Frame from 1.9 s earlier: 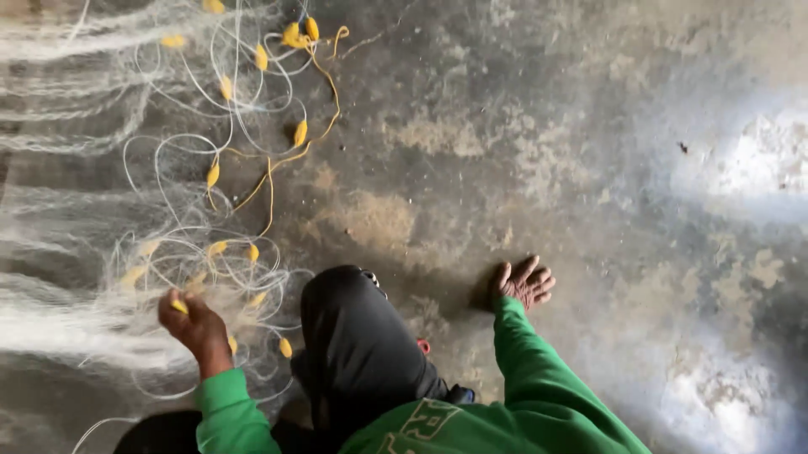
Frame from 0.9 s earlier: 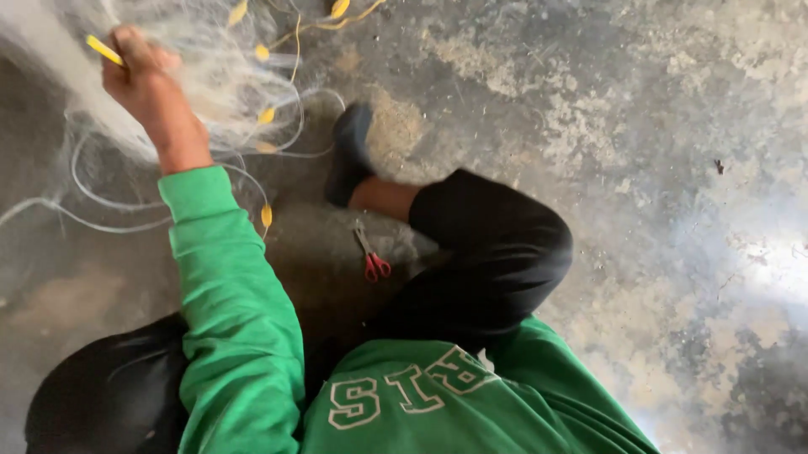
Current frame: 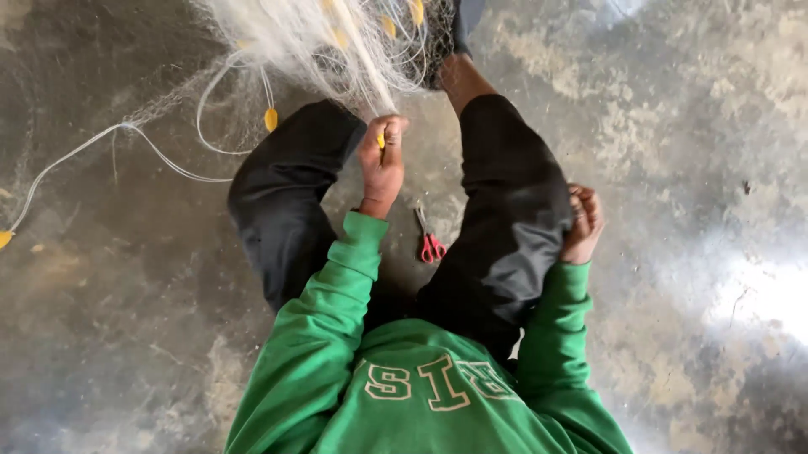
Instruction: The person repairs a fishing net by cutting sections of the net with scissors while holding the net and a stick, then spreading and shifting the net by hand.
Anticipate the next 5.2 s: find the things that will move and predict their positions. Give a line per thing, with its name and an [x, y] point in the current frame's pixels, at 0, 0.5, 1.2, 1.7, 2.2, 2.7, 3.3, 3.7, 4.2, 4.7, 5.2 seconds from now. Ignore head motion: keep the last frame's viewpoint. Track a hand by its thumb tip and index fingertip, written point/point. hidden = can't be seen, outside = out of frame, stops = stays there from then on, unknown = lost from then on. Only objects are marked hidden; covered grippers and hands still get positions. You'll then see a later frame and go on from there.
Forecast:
white fishing net with yellow floats: [322, 44] [359, 22] [353, 20] [336, 4] outside [358, 12] [365, 36] [382, 40] [413, 88] [410, 149] [398, 118]
yellow netting needle stick: [380, 140] [400, 147] [378, 148] [266, 107] [297, 142] [381, 192] [494, 234] [379, 154] [355, 166] [385, 229] [430, 212]
left hand: [394, 123]/[404, 122] [415, 126]/[427, 121] [386, 124]/[385, 111] [277, 101]/[269, 97] [303, 114]/[311, 116] [378, 174]/[391, 163] [494, 216]/[501, 199] [385, 130]/[395, 132] [362, 144]/[371, 141] [399, 218]/[404, 215] [444, 196]/[449, 194]
right hand: [573, 194]/[569, 191] [426, 156]/[438, 118] [487, 114]/[483, 117] [481, 120]/[477, 123] [591, 76]/[586, 76] [638, 65]/[630, 65] [505, 161]/[492, 167] [638, 163]/[639, 167] [626, 145]/[637, 143] [606, 154]/[600, 154] [519, 200]/[501, 208]

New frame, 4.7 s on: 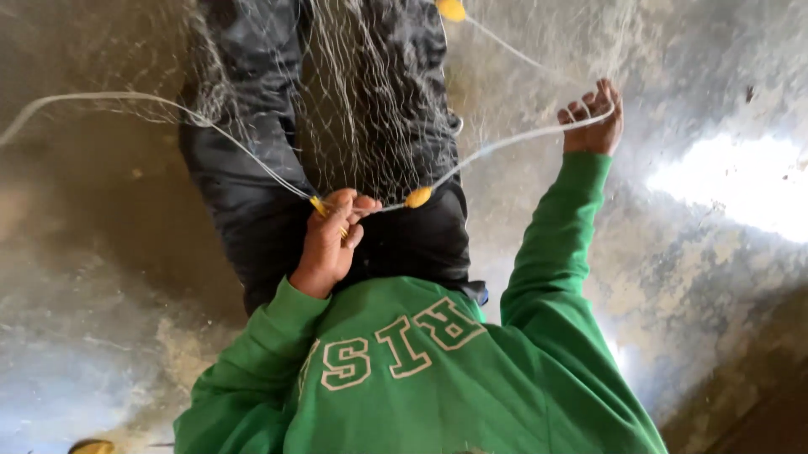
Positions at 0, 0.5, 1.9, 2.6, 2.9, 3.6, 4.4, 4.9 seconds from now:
white fishing net with yellow floats: [353, 95] [323, 66] [313, 41] [301, 71] [300, 87] [306, 89] [265, 30] [251, 35]
yellow netting needle stick: [330, 217] [383, 200] [258, 175] [374, 206] [349, 215] [256, 246] [172, 249] [106, 335]
left hand: [347, 201]/[353, 196] [401, 177]/[408, 173] [291, 146]/[284, 149] [409, 200]/[405, 186] [366, 243]/[384, 236] [210, 212]/[253, 222] [96, 261]/[119, 101] [335, 216]/[298, 167]
right hand: [607, 86]/[599, 82] [497, 166]/[473, 171] [663, 98]/[635, 117] [491, 107]/[467, 124] [524, 78]/[505, 89] [529, 74]/[508, 87] [440, 152]/[446, 122] [346, 165]/[332, 163]

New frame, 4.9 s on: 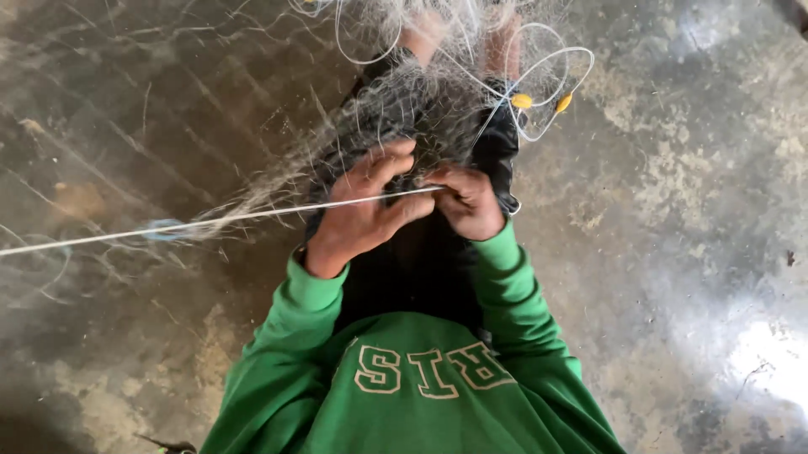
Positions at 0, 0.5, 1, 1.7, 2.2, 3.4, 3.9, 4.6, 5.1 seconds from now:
white fishing net with yellow floats: [391, 95] [398, 102] [412, 35] [423, 5] [423, 5] [383, 52] [364, 62] [316, 27] [325, 26]
yellow netting needle stick: [265, 218] [198, 264] [211, 230] hidden hidden [443, 294] [441, 326] hidden hidden
left hand: [425, 199]/[411, 162] [225, 274]/[235, 231] [144, 193]/[166, 193] [440, 198]/[439, 196] [406, 175]/[406, 166] [400, 147]/[385, 137] [412, 136]/[395, 115] [401, 169]/[396, 149] [410, 176]/[401, 162]
right hand: [430, 187]/[421, 182] [429, 217]/[414, 214] [420, 233]/[414, 208] [401, 231]/[401, 222] [405, 226]/[402, 215] [434, 301]/[422, 302] [430, 337]/[415, 324] [365, 229]/[366, 228] [378, 215]/[382, 216]

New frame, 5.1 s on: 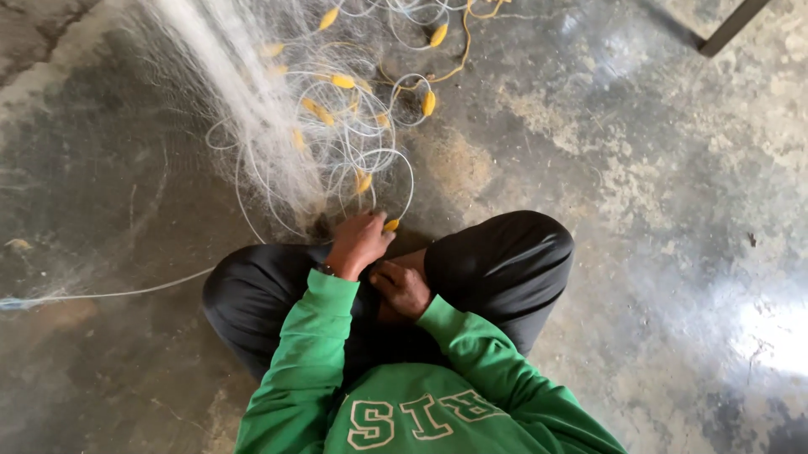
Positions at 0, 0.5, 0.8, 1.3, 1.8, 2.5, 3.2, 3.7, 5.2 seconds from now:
white fishing net with yellow floats: [297, 120] [294, 129] [295, 130] [296, 136] [295, 148] [295, 148] [298, 146] [295, 146] [288, 141]
yellow netting needle stick: hidden hidden hidden hidden [367, 272] [366, 271] [367, 271] hidden [381, 219]
left hand: [393, 234]/[382, 223] [384, 237]/[377, 226] [388, 237]/[380, 226] [387, 237]/[379, 227] [387, 236]/[380, 225] [387, 237]/[380, 226] [387, 237]/[380, 226] [387, 237]/[380, 226] [317, 213]/[300, 203]
right hand: [369, 276]/[373, 275] [357, 275]/[366, 277] [358, 275]/[366, 277] [359, 276]/[367, 277] [359, 276]/[365, 275] [358, 275]/[364, 274] [358, 275]/[365, 276] [357, 276]/[365, 276] [366, 219]/[362, 213]

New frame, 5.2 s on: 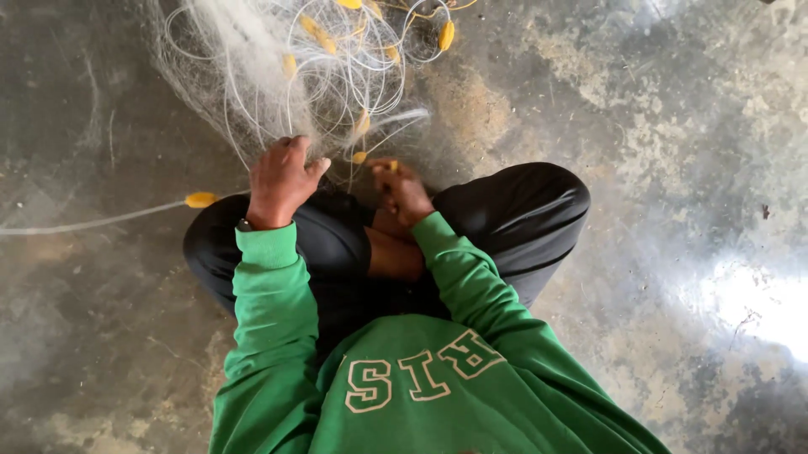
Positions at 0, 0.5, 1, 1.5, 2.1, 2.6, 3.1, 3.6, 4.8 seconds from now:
white fishing net with yellow floats: [290, 69] [288, 72] [277, 65] [289, 63] [309, 57] [304, 48] [307, 45] [317, 44] [335, 75]
yellow netting needle stick: [393, 166] [396, 166] [386, 169] [382, 185] [378, 201] hidden hidden hidden [428, 167]
left hand: [324, 156]/[304, 143] [310, 147]/[307, 144] [245, 84]/[242, 65] [305, 87]/[307, 82] [362, 183]/[352, 176] [378, 185]/[372, 180] [385, 187]/[378, 174] [396, 152]/[390, 152] [368, 182]/[362, 183]
right hand: [376, 166]/[372, 159] [380, 167]/[375, 163] [371, 174]/[365, 172] [339, 146]/[334, 140] [368, 206]/[371, 202] [363, 224]/[369, 222] [369, 227]/[373, 220] [352, 220]/[359, 220] [408, 166]/[405, 163]

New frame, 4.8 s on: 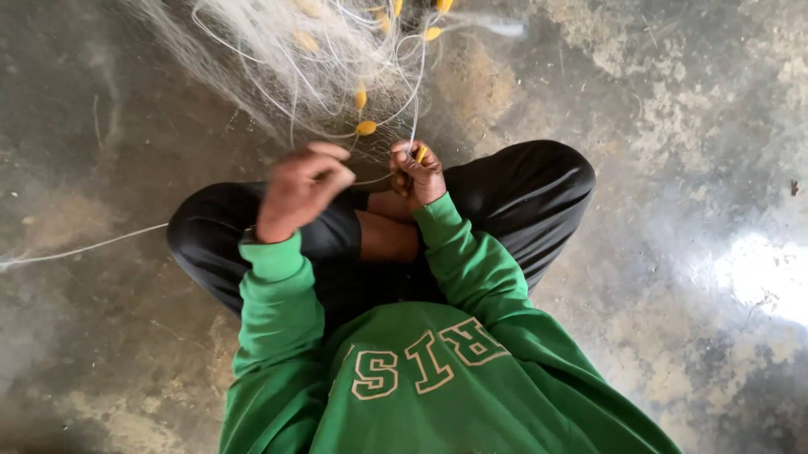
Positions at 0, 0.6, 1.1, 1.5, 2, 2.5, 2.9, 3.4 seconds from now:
white fishing net with yellow floats: [316, 57] [316, 67] [309, 61] [295, 39] [296, 41] [296, 60] [309, 64] [304, 66]
yellow netting needle stick: [420, 155] [413, 155] [410, 153] [407, 154] [405, 151] [414, 148] [407, 151] [402, 150]
left hand: [352, 175]/[347, 176] [381, 171]/[375, 168] [397, 204]/[384, 204] [386, 187]/[377, 188] [157, 18]/[113, 20] [132, 41]/[144, 45] [276, 100]/[279, 119] [378, 153]/[375, 151]

